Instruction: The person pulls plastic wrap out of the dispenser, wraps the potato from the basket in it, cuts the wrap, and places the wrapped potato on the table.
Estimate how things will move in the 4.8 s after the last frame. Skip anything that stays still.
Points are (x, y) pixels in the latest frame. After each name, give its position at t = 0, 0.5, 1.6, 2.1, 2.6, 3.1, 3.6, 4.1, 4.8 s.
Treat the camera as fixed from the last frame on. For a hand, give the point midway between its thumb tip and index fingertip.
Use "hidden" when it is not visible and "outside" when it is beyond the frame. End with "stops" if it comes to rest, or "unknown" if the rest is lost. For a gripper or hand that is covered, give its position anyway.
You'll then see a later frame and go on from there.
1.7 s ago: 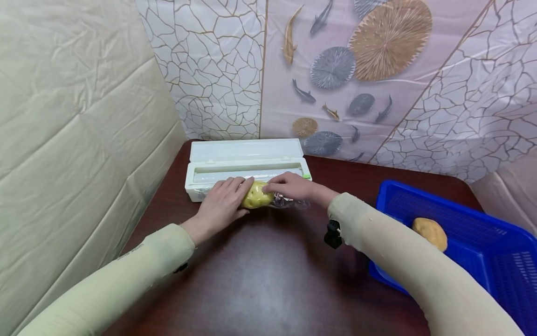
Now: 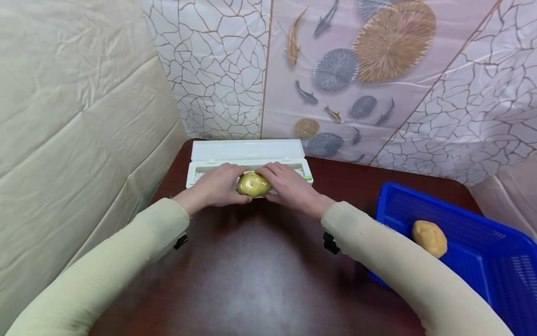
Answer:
yellow-green potato: (253, 184) (257, 181) (257, 152) (258, 139) (259, 140) (260, 175) (259, 210) (258, 218) (256, 220)
sheet of clear plastic wrap: (253, 182) (257, 179) (257, 154) (258, 143) (259, 144) (260, 173) (259, 204) (257, 211) (256, 213)
left hand: (257, 184) (251, 181) (249, 155) (249, 142) (249, 144) (249, 177) (251, 210) (252, 218) (252, 220)
right hand: (266, 183) (267, 180) (269, 152) (269, 140) (271, 141) (273, 175) (271, 209) (268, 217) (268, 218)

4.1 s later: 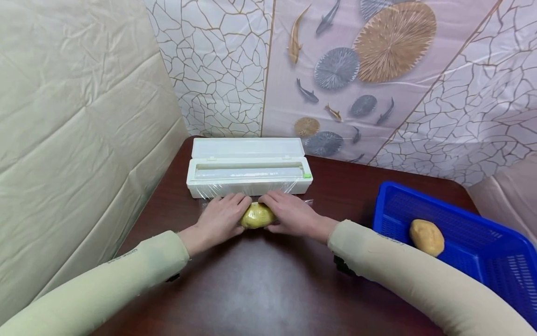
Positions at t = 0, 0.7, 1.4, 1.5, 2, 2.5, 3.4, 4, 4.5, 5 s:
left hand: (252, 215) (251, 217) (256, 220) (257, 220) (256, 216) (256, 214) (258, 215) (271, 197) (299, 177) (308, 171)
right hand: (268, 215) (267, 215) (275, 211) (283, 206) (301, 195) (303, 198) (315, 186) (304, 174) stops

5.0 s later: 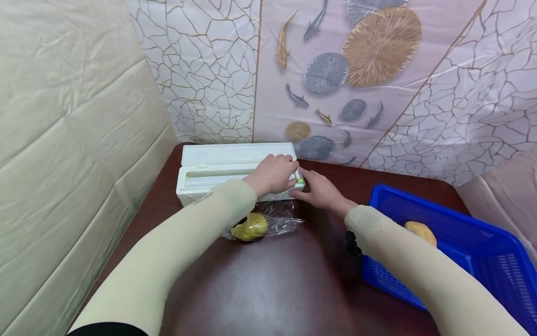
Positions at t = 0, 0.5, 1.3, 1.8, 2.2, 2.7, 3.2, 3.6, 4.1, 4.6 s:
green slide cutter: (300, 181) (300, 181) (301, 181) (299, 180) (297, 181) (287, 182) (273, 183) (240, 184) (206, 185) (186, 186)
left hand: (299, 176) (301, 179) (301, 180) (298, 181) (296, 181) (285, 181) (272, 182) (241, 183) (207, 184) (188, 184)

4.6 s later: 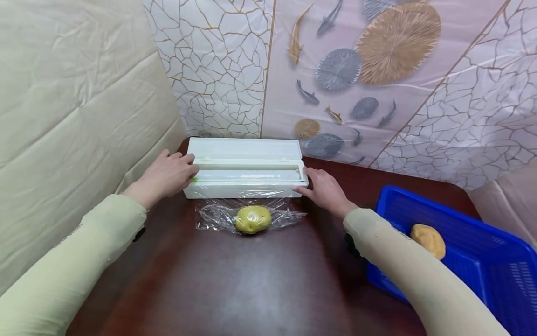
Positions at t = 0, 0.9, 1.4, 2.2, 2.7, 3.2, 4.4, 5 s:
sheet of clear plastic wrap: (251, 213) (251, 213) (251, 213) (243, 210) (243, 210) (244, 212) (234, 214) (232, 217)
left hand: (196, 178) (201, 183) (205, 182) (200, 183) (198, 187) (198, 197) (197, 203) (196, 209)
right hand: (304, 182) (304, 181) (305, 179) (299, 191) (298, 193) (298, 196) (305, 206) (305, 214)

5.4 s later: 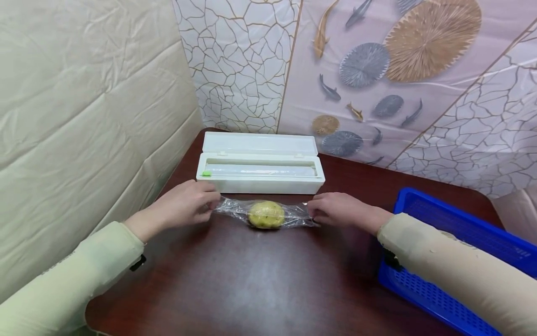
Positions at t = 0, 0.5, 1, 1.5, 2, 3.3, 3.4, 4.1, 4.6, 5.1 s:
yellow-green potato: (266, 215) (266, 215) (266, 215) (267, 215) (269, 216) (280, 229) (283, 231) (291, 236) stops
sheet of clear plastic wrap: (265, 213) (264, 213) (269, 214) (270, 214) (271, 214) (271, 230) (274, 232) (281, 238) stops
left hand: (215, 208) (218, 208) (262, 206) (273, 207) (278, 209) (282, 218) (283, 219) (289, 223) (282, 236) (286, 244)
right hand: (320, 218) (312, 221) (300, 211) (287, 214) (294, 209) (315, 211) (318, 209) (322, 208) (317, 200) (314, 198)

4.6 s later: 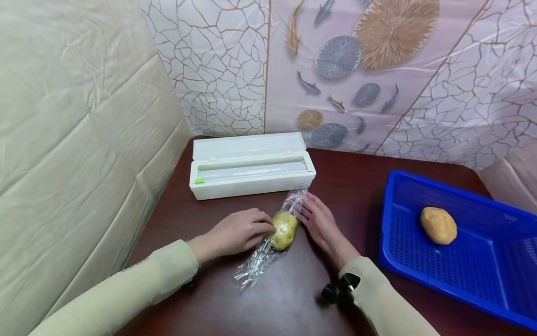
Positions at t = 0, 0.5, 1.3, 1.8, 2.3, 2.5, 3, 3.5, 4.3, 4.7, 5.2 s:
sheet of clear plastic wrap: (278, 235) (278, 235) (275, 240) (274, 242) (277, 240) (276, 240) (279, 236) (285, 230) (278, 223) (279, 223) (283, 225)
left hand: (276, 232) (282, 239) (281, 239) (281, 238) (281, 236) (281, 235) (282, 236) (284, 234) stops
right hand: (308, 194) (305, 192) (291, 207) (289, 224) (293, 218) (291, 222) (289, 227) (301, 216) (308, 218) (307, 219) (307, 229)

